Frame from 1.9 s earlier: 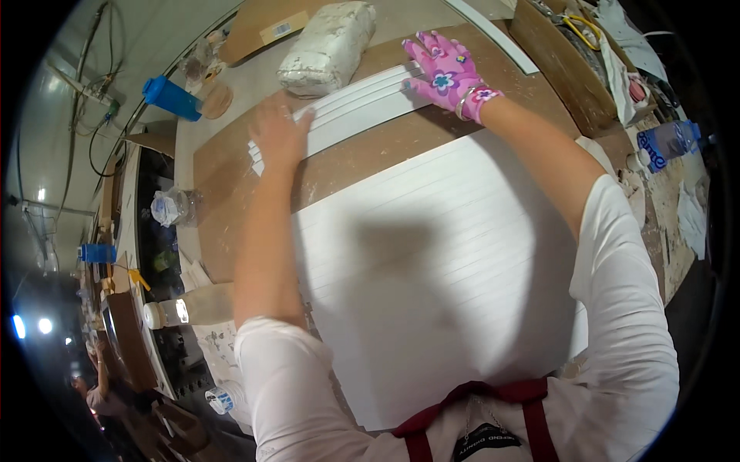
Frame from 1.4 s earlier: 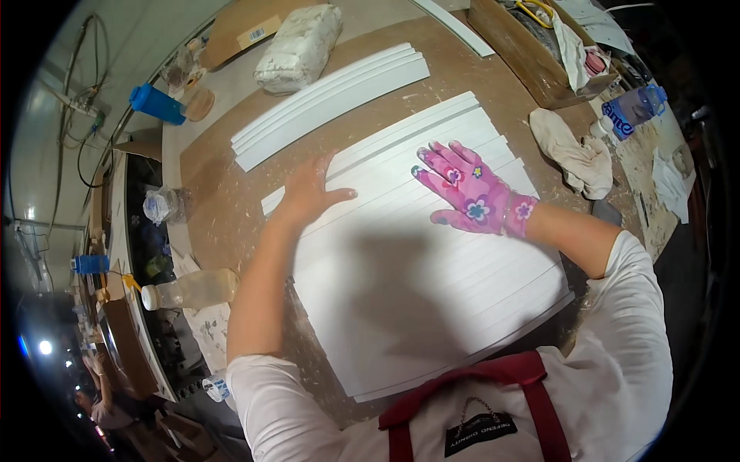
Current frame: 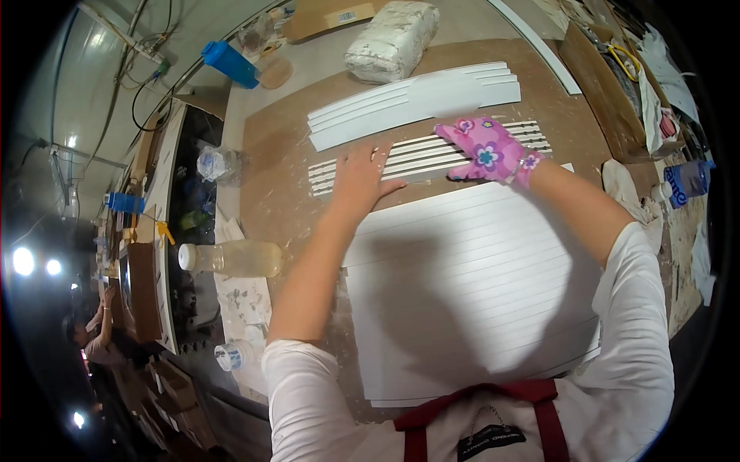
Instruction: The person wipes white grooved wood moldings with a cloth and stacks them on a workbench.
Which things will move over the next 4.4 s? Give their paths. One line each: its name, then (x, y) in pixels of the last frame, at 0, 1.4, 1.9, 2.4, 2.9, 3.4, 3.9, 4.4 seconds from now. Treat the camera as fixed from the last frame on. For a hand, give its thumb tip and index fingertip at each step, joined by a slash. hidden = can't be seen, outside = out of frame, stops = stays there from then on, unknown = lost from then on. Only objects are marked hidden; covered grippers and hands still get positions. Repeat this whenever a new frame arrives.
bunch of white wood moldings: (425, 155) (428, 129) stops
bunch of white wood moldings: (453, 213) (466, 195) (456, 200) (427, 195) (436, 175) (433, 164) (439, 167) (439, 167)
left hand: (400, 181)/(388, 141) (422, 238)/(410, 188) (422, 234)/(417, 185) (399, 220)/(394, 174) (402, 205)/(387, 163) (394, 180)/(370, 143) (423, 271)/(408, 238) (430, 282)/(411, 245)
right hand: (452, 173)/(446, 129) (517, 284)/(518, 234) (503, 200)/(491, 171) (446, 211)/(439, 173) (497, 183)/(494, 135) (496, 150)/(500, 108) (568, 214)/(573, 192) (540, 275)/(551, 227)

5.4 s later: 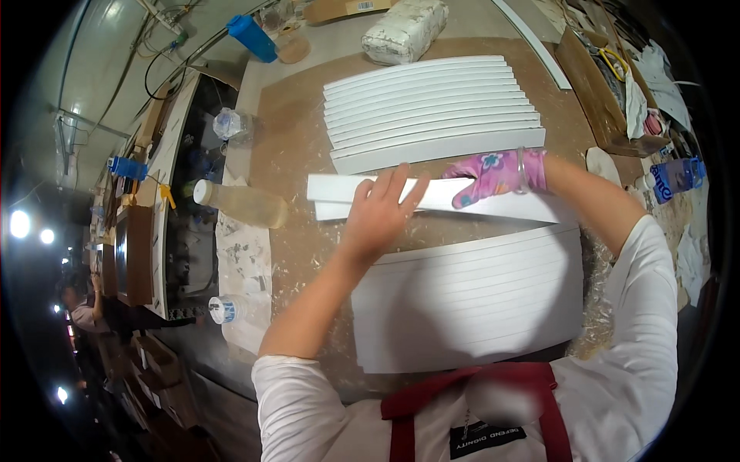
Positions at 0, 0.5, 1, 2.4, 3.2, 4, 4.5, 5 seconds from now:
bunch of white wood moldings: (435, 198) (440, 176) (442, 177) (442, 177) (442, 177) hidden hidden hidden
bunch of white wood moldings: (462, 256) (462, 256) (462, 256) (443, 227) (450, 221) stops
bunch of white wood moldings: hidden hidden hidden (479, 297) (479, 297) (475, 289) (470, 284) (443, 270)
left hand: (413, 212)/(423, 178) (421, 201)/(416, 160) (416, 214)/(400, 165) (410, 262)/(418, 220) (419, 296)/(410, 248) (438, 306)/(432, 265) (432, 301)/(451, 268) (408, 292)/(408, 255)
right hand: (456, 207)/(453, 180) (482, 191)/(478, 149) (528, 177)/(533, 135) (463, 255)/(458, 209) (571, 226)/(583, 191) (542, 288)/(555, 248) (490, 254)/(484, 231) (459, 288)/(449, 241)

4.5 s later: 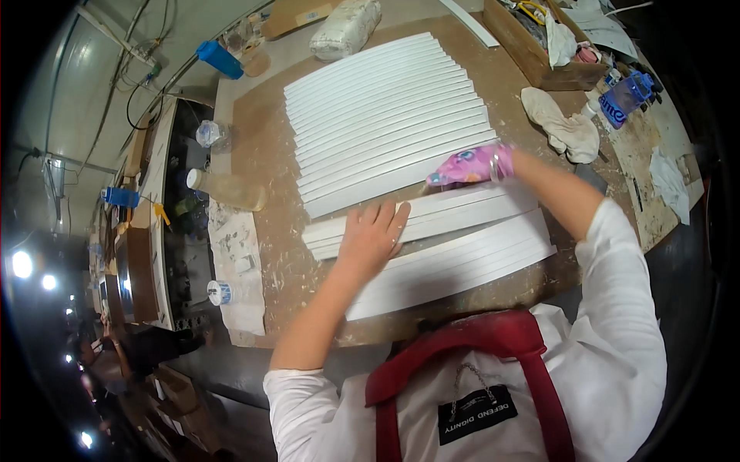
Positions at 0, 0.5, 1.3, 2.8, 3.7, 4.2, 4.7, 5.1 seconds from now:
bunch of white wood moldings: (422, 215) (402, 213) (409, 215) (409, 215) (409, 215) (409, 215) (409, 215) hidden
bunch of white wood moldings: (449, 268) (449, 268) (446, 264) (415, 253) (429, 259) stops
left hand: (397, 243)/(403, 205) (377, 243)/(368, 206) (408, 301)/(396, 248) (369, 288)/(357, 255) (325, 270)/(302, 258) (322, 280)/(309, 268) (304, 258)/(299, 249) (315, 245)/(309, 242)
right hand: (432, 184)/(430, 173) (420, 228)/(402, 189) (524, 204)/(531, 172) (468, 245)/(460, 206) (516, 195)/(528, 172) (515, 203)/(526, 178) (518, 181)/(528, 159) (504, 179)/(514, 167)

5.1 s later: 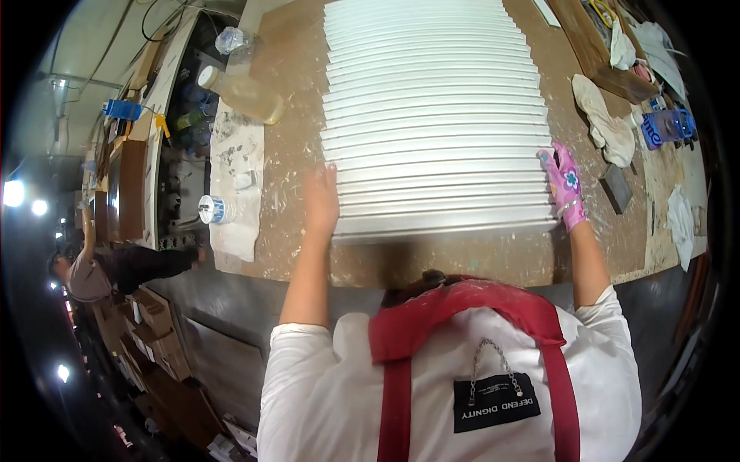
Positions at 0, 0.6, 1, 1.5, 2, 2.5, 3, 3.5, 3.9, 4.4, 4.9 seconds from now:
cream wiping cloth: (605, 121) (605, 121) (605, 121) (605, 121) (605, 121) (605, 121) (605, 121) (605, 121) (605, 121) (602, 110) outside
bunch of white wood moldings: (444, 206) (443, 215) stops
left hand: (329, 168)/(322, 165) (323, 149)/(319, 148) (323, 209)/(315, 195) (323, 198)/(314, 185) (316, 158)/(309, 153) (323, 113)/(313, 115) (318, 89)/(315, 91) (331, 56)/(320, 48) (371, 12)/outside (369, 7)/outside (365, 9)/(363, 0)
right hand: (541, 152)/(550, 144) (545, 131)/(549, 126) (548, 195)/(558, 171) (549, 182)/(564, 163) (545, 140)/(559, 125) (530, 94)/(548, 85) (514, 67)/(531, 70) (512, 47)/(527, 35) (445, 24)/(450, 3) (595, 123)/(604, 110) (381, 0)/outside

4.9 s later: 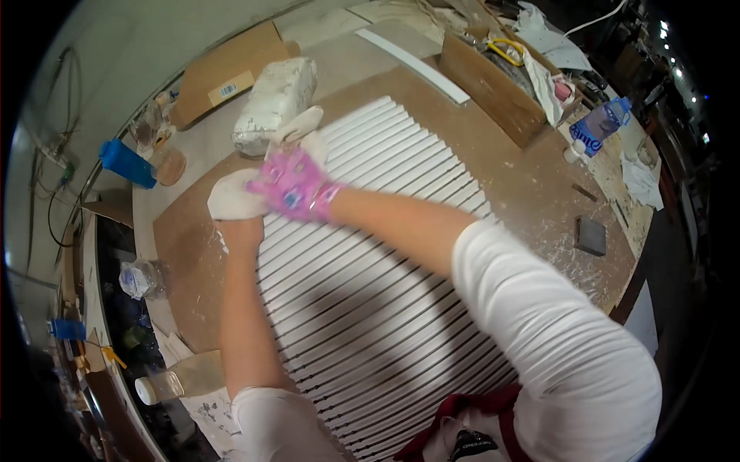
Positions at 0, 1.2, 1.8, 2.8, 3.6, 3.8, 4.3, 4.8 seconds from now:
cream wiping cloth: (268, 171) (296, 115) (198, 196) (305, 208) (223, 276) (344, 210) (394, 209) (551, 208)
left hand: (259, 192)/(252, 178) (317, 116)/(302, 105) (216, 211)/(207, 204) (324, 240)/(317, 224) (231, 273)/(224, 268) (330, 265)/(284, 228) (319, 308)/(285, 283) (334, 302)/(300, 276)
right hand: (274, 181)/(266, 170) (348, 100)/(335, 90) (352, 138)/(353, 111) (398, 172)/(390, 146) (391, 173)/(384, 145) (364, 226)/(347, 170) (412, 210)/(397, 201) (564, 207)/(544, 173)

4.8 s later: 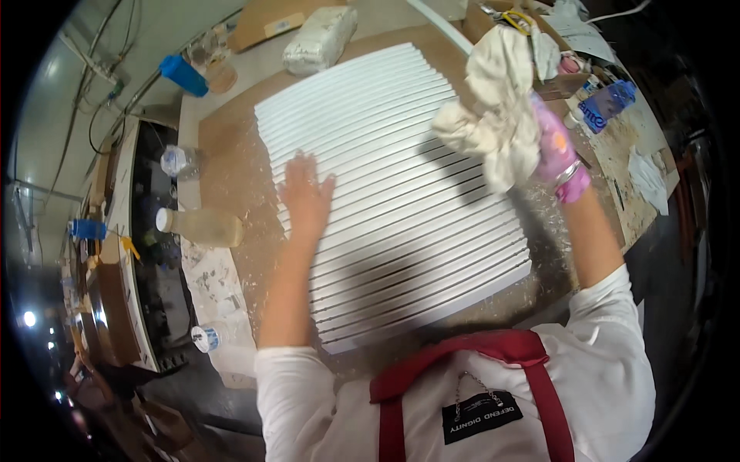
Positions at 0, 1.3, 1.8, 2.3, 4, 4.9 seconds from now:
cream wiping cloth: (495, 110) (385, 457) (357, 413) (320, 346) (392, 213) (397, 216)
clear bottle of yellowish liquid: (201, 226) (201, 226) (201, 226) (201, 226) (324, 236) (308, 240)
left hand: (330, 183)/(308, 161) outside/(322, 451) (311, 391)/(296, 368) (259, 344)/(287, 311) (315, 245)/(331, 203) (298, 249)/(320, 210)
right hand: (518, 122)/(502, 94) (400, 426)/(349, 385) outside/(348, 454) (369, 316)/(337, 330) (435, 196)/(421, 196) (445, 201)/(422, 198)

